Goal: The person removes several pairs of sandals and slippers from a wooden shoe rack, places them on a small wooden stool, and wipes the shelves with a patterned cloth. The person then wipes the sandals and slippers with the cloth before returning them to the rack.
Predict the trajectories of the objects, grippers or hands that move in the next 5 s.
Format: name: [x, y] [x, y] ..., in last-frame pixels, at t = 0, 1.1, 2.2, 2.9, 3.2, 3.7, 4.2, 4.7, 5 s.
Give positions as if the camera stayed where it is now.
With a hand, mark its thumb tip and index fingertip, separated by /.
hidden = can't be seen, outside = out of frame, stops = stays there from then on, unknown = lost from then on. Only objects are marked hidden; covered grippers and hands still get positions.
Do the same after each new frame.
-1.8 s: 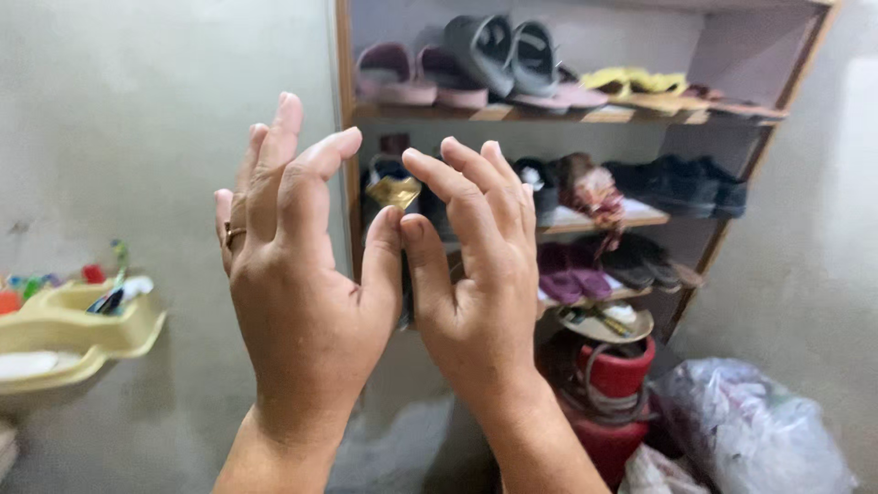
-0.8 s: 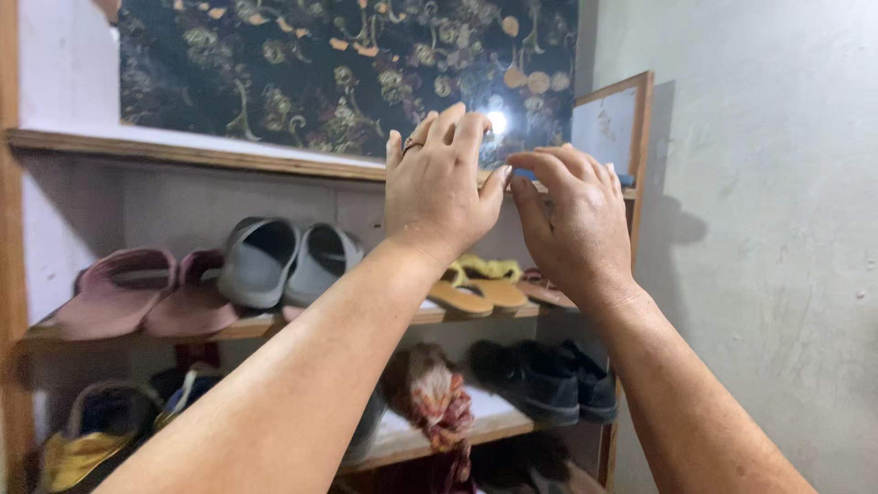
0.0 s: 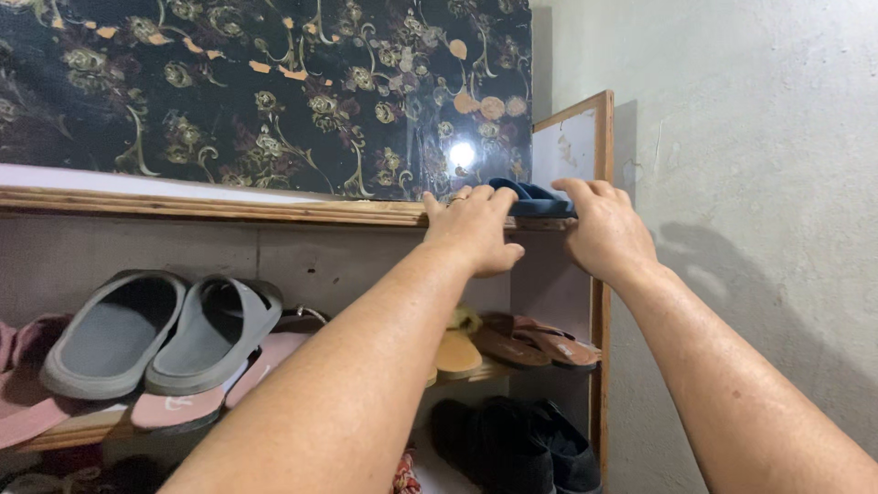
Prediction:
blue slide sandal (left foot): [519, 196] [518, 200] [444, 222] hidden hidden hidden hidden hidden hidden
blue slide sandal (right foot): [554, 204] [567, 205] [543, 228] hidden hidden hidden hidden hidden hidden
left hand: [517, 254]/[510, 196] [525, 220]/[515, 194] [454, 263]/[400, 209] unknown
right hand: [578, 227]/[558, 182] [579, 213]/[564, 190] [567, 258]/[560, 229] unknown

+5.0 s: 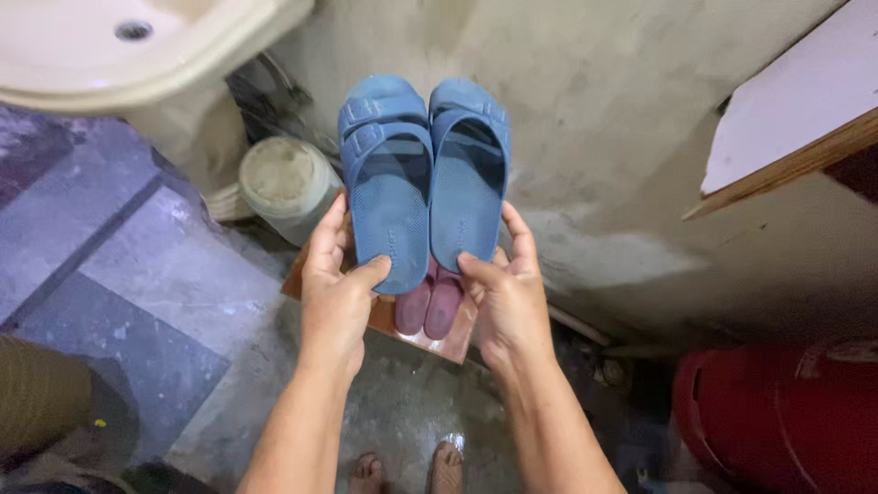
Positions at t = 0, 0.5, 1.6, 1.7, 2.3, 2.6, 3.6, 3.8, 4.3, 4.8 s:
blue slide sandal (left foot): [387, 181] [447, 233] [443, 272] [443, 274] [442, 274] [437, 288] [437, 288] [437, 288] hidden hidden
blue slide sandal (right foot): [468, 173] [501, 235] [480, 282] [479, 286] [476, 283] [476, 295] [476, 295] [476, 295] hidden hidden
left hand: [387, 260]/[351, 190] [432, 290]/[413, 243] [427, 323]/[411, 286] [428, 325]/[412, 288] [435, 325]/[415, 291] [444, 315]/[419, 277] outside unknown
right hand: [463, 258]/[496, 202] [482, 295]/[507, 261] [468, 335]/[487, 309] [468, 335]/[488, 310] [472, 316]/[482, 297] [463, 309]/[479, 277] outside unknown

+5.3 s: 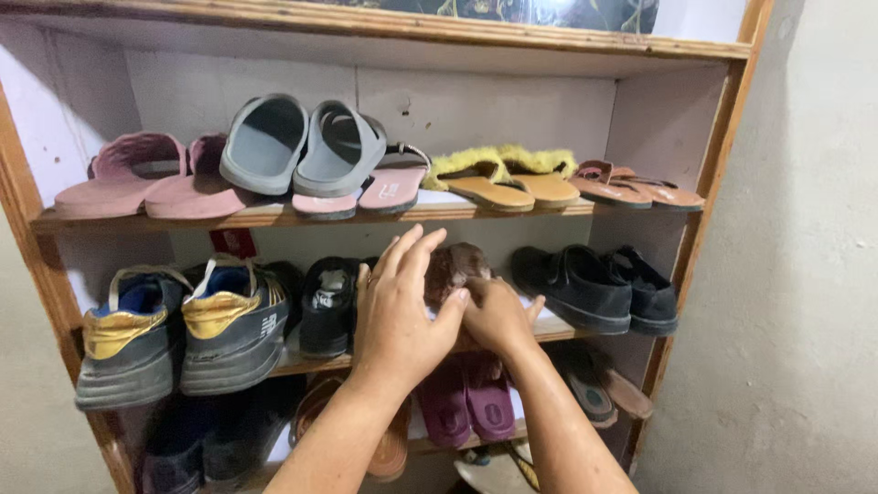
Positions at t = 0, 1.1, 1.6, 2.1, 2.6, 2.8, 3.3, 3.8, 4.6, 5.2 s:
red patterned cloth: [458, 272] [346, 260] [304, 200] [102, 149] [359, 48] outside [712, 6] [617, 35] [593, 58] [550, 50]
left hand: [460, 294]/[437, 233] [316, 187]/[329, 165] [212, 289]/[282, 154] [125, 82]/[209, 58] outside/[387, 22] outside [544, 96]/[527, 17] [573, 101]/[541, 29] [564, 94]/[537, 51] [482, 26]/[481, 27]
right hand: [457, 296]/[467, 283] [474, 302]/[444, 284] [359, 186]/[355, 168] [65, 147]/[67, 2] [390, 87]/[373, 6] [547, 3]/outside [685, 22]/outside [623, 26]/[615, 30] [536, 46]/[527, 49] [532, 45]/[496, 43]

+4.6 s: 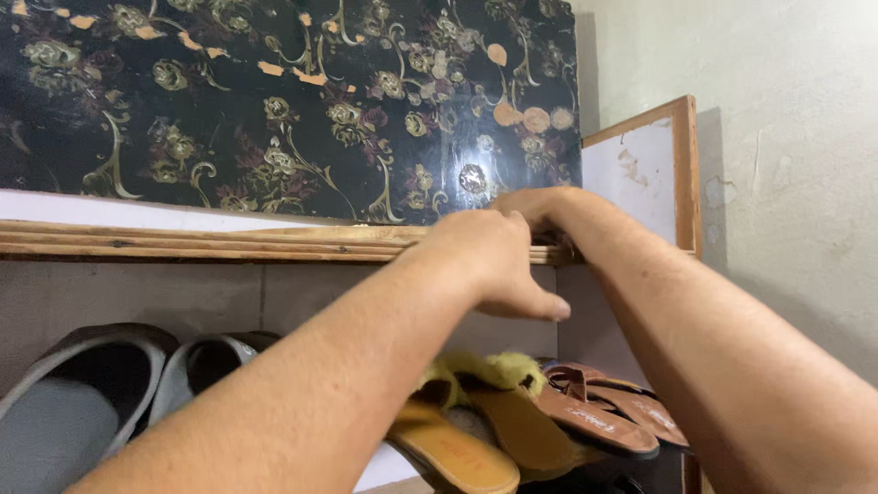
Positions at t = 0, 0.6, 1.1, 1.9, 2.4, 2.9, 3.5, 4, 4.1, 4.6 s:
red patterned cloth: [556, 250] [507, 240] [506, 235] [484, 234] [483, 228] [506, 228] [555, 246] [640, 354] [708, 419] hidden
wooden stick: [357, 232] [357, 232] [440, 234] [276, 228] [356, 224] [333, 195] [374, 142] [431, 112] [471, 110] hidden
left hand: [556, 318]/[504, 255] [434, 225]/[431, 221] [412, 228]/[410, 230] [409, 243]/[367, 207] [357, 206]/[337, 205] [260, 136]/[272, 77] [301, 175]/[310, 129] [308, 345]/[284, 204] [288, 389]/[261, 217] unknown
right hand: [492, 237]/[480, 237] [487, 236]/[445, 230] [486, 231]/[459, 223] [475, 226]/[429, 221] [424, 206]/[434, 229] [466, 169]/[466, 193] [521, 122]/[523, 156] [704, 100]/[669, 151] [810, 111]/[768, 152] unknown

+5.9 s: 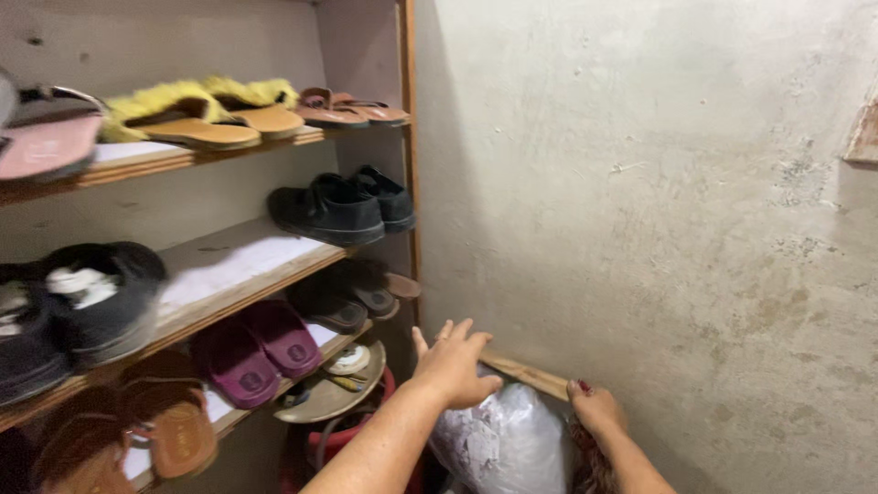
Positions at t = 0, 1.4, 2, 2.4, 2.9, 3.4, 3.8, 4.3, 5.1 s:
red patterned cloth: [590, 460] [446, 279] [237, 144] [199, 32] outside outside outside outside outside
wooden stick: [528, 375] hidden [364, 374] hidden hidden hidden hidden hidden hidden
left hand: [496, 388]/[486, 337] [444, 276]/[448, 265] [230, 175]/[253, 160] [189, 22]/[196, 12] outside outside outside outside outside
right hand: [570, 383]/[580, 397] [453, 284]/[446, 237] [258, 180]/[241, 89] outside outside outside [322, 3]/outside outside outside

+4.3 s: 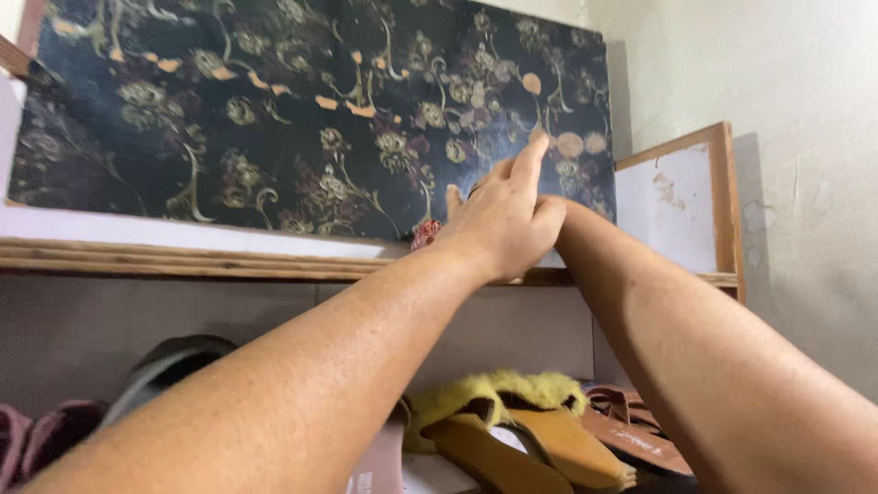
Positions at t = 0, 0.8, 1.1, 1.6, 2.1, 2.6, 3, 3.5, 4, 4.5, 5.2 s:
red patterned cloth: [427, 235] [429, 256] [390, 260] [456, 249] [296, 244] [420, 256] [453, 250] [496, 244] [341, 261] [307, 250] [173, 243]
left hand: [553, 203]/[536, 133] [332, 190]/[352, 159] [315, 187]/[339, 155] [217, 172]/[244, 143] [60, 171]/[115, 148] [19, 131]/[105, 115] [5, 132]/[97, 118] [74, 197]/[132, 155] [180, 177]/[229, 129] outside outside
right hand: [483, 245]/[474, 239] [372, 246]/[398, 260] [336, 238]/[351, 250] [444, 260]/[449, 258] [254, 203]/[259, 211] [438, 259]/[456, 261] [219, 238]/[235, 253] [498, 229]/[500, 231] [276, 206]/[280, 217] [330, 245]/[349, 254] [212, 218]/[242, 243]

